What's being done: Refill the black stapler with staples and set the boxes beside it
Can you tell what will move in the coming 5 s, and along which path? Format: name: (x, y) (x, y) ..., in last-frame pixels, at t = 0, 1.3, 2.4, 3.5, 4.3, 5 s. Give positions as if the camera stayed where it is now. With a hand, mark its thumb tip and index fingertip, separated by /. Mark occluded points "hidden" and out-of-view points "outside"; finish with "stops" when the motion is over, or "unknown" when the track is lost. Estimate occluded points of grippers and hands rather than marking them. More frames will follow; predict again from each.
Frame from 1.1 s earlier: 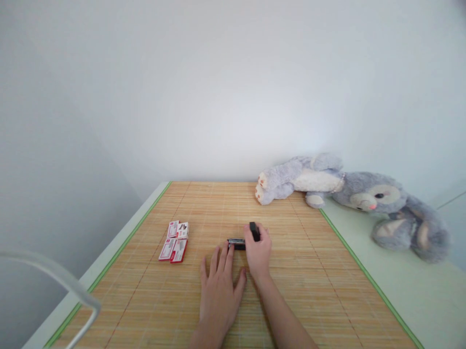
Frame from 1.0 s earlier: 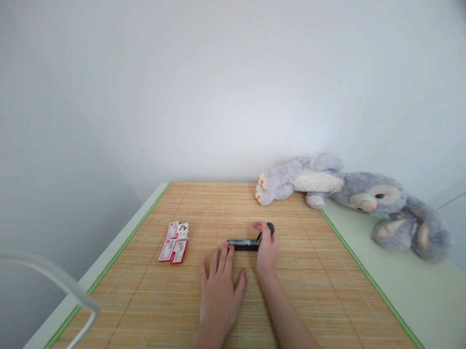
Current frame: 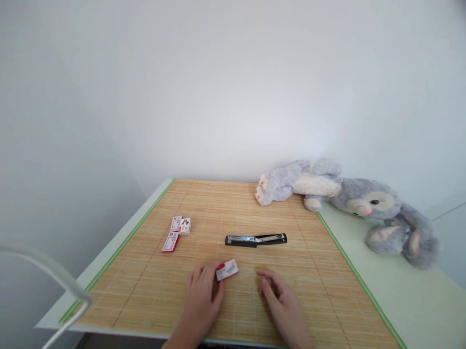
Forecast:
black stapler: (256, 239) (256, 239) (256, 239) (253, 254) (255, 254) (260, 252)
red and white staple box: (227, 269) (239, 270) (249, 271) stops
left hand: (220, 280)/(225, 264) (234, 278)/(237, 257) (239, 281)/(243, 264) (240, 263)/(239, 253) stops
right hand: (264, 278)/(260, 274) (245, 268)/(244, 271) (258, 279)/(253, 271) (247, 257)/(245, 258) (244, 261)/(244, 266) (287, 249)/(284, 242)

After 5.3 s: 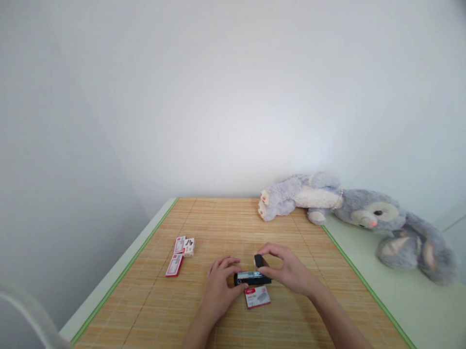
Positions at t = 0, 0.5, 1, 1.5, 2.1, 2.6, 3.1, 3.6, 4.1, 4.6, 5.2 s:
black stapler: (254, 274) (248, 274) (278, 276) (257, 278) stops
red and white staple box: (257, 297) (257, 297) (258, 302) (239, 282) (244, 283) (244, 283) hidden hidden hidden hidden hidden
red and white staple box: (174, 266) (174, 266) (174, 266) (174, 266) (174, 266) (222, 274) (246, 282) (246, 283) (247, 284) (247, 284) hidden
red and white staple box: (179, 245) (179, 245) (179, 245) (179, 245) (179, 245) (179, 245) (179, 245) (179, 245) (180, 246) (236, 276) (246, 283)
left hand: (246, 287)/(245, 274) (243, 285)/(245, 269) (252, 321)/(273, 290) (239, 302)/(236, 271) (208, 271)/(203, 272) (225, 277)/(214, 262) (245, 304)/(244, 266) (252, 309)/(252, 271) (184, 252)/(182, 237) (239, 291)/(242, 265) (205, 245)/(202, 244)
right hand: (260, 270)/(259, 261) (246, 281)/(243, 271) (274, 261)/(272, 260) (257, 267)/(254, 260) (263, 261)/(258, 255) (263, 261)/(258, 257) (261, 263)/(256, 258) (259, 264)/(256, 259) (259, 265)/(257, 259) (258, 265)/(256, 258) (265, 266)/(265, 254)

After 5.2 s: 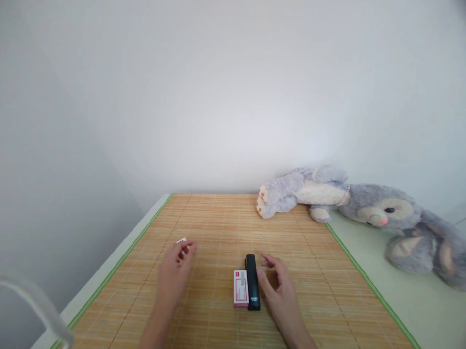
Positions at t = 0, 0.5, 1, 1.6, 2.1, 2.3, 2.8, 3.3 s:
black stapler: (253, 282) (253, 282) (253, 282) (251, 274) (302, 271) (323, 268) (326, 274) (327, 275)
red and white staple box: (240, 288) (240, 288) (240, 288) (241, 282) (295, 277) (312, 271) (317, 280) (317, 281)
small white box with black picture: (181, 242) (230, 257) (240, 262) (240, 263) (287, 259) (305, 257) stops
left hand: (195, 248)/(194, 245) (231, 251)/(230, 247) (235, 253)/(237, 250) (238, 279)/(231, 263) (295, 278)/(278, 259) (315, 277)/(298, 255) (317, 307)/(305, 258) (319, 310)/(311, 280)
right hand: (262, 271)/(263, 257) (246, 311)/(253, 266) (246, 316)/(251, 268) (248, 280)/(255, 263) (302, 277)/(308, 260) (325, 274)/(327, 257) (332, 304)/(335, 269) (332, 302)/(329, 269)

